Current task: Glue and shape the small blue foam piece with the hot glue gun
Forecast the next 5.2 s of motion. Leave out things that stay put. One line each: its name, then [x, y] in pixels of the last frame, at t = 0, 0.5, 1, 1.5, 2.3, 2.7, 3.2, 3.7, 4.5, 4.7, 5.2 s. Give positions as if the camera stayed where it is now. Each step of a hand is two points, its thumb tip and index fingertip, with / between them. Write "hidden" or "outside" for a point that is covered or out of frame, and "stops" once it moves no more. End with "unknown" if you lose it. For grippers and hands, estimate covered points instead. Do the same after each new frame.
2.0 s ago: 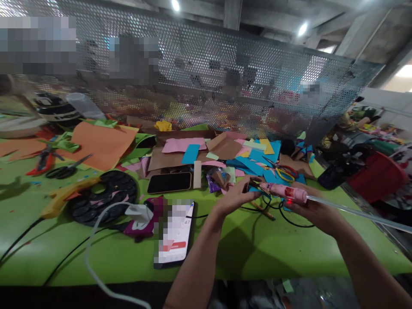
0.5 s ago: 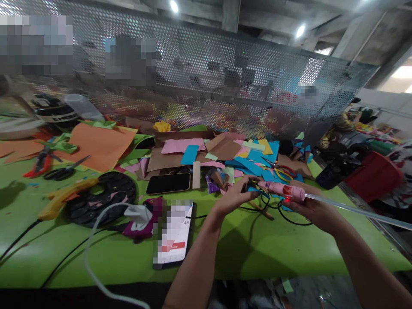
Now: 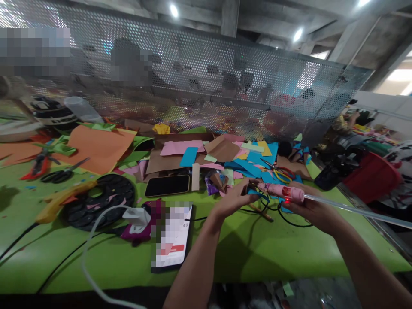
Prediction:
pink hot glue gun: [287, 193] [289, 194] [332, 191] [329, 196] [322, 207] stops
left hand: [259, 198]/[261, 185] [258, 198]/[261, 185] [256, 192]/[258, 181] [252, 190]/[256, 180] [253, 189]/[251, 174] [257, 193]/[253, 174] [261, 193]/[254, 174] [255, 186]/[253, 177] [255, 189]/[254, 179] [264, 191]/[254, 179] [265, 191]/[254, 179]
right hand: [283, 201]/[291, 204] [285, 203]/[286, 202] [327, 190]/[314, 196] unknown

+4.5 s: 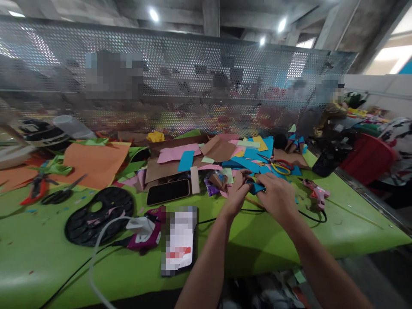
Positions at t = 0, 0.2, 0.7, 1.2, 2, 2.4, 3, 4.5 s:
left hand: [253, 184]/[252, 175] [262, 185]/[252, 175] [263, 185]/[251, 174] [265, 190]/[253, 174] [263, 190]/[252, 174] [258, 185]/[253, 171] [260, 185]/[247, 165] [255, 186]/[248, 167]
right hand: [263, 187]/[256, 185] [264, 188]/[255, 185] [261, 187]/[255, 186] [262, 189]/[254, 187] [264, 189]/[256, 185] [261, 184]/[257, 183] [258, 186]/[253, 184] [253, 181]/[252, 183]

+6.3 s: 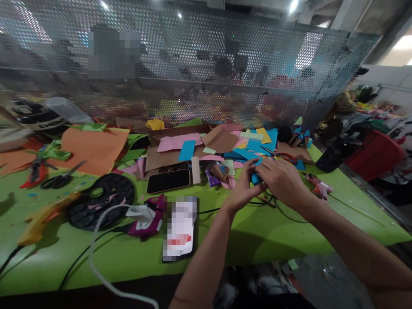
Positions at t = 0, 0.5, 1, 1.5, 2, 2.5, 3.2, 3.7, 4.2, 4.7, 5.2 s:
left hand: [271, 186]/[260, 160] [270, 187]/[260, 158] [269, 188]/[259, 157] [269, 190]/[261, 158] [270, 191]/[263, 160] [269, 191]/[265, 161] [270, 190]/[262, 158] [270, 189]/[258, 156] [263, 183]/[251, 154] [250, 171]/[247, 154] [249, 165]/[250, 158]
right hand: [264, 172]/[258, 172] [260, 169]/[258, 170] [259, 169]/[258, 171] [261, 171]/[261, 174] [262, 171]/[260, 173] [261, 171]/[257, 172] [261, 173]/[258, 174] [261, 172]/[257, 173] [260, 169]/[257, 168] [257, 164]/[253, 164] [252, 172]/[246, 167]

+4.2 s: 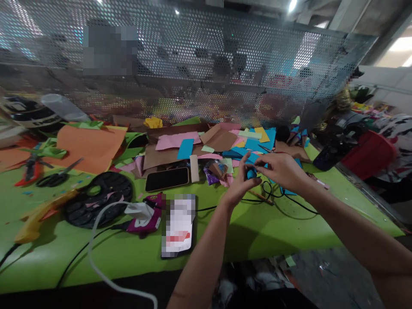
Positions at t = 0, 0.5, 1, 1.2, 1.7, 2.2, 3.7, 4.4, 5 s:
small blue foam piece: [251, 173] [249, 172] [250, 173] [251, 174] [250, 174] [252, 174] [250, 171] [246, 168] [244, 168]
left hand: [261, 180]/[250, 153] [248, 169]/[245, 152] [247, 164]/[248, 157] [249, 164]/[251, 159] [248, 163]/[252, 160] [250, 164]/[254, 160] [254, 172]/[253, 168] [250, 168]/[249, 165] [248, 167]/[247, 164]
right hand: [258, 167]/[255, 166] [256, 162]/[251, 162] [250, 170]/[244, 165] [252, 169]/[248, 167] [261, 164]/[257, 162] [259, 170]/[254, 170] [257, 171]/[255, 173] [256, 173]/[249, 172] [257, 172]/[250, 169]

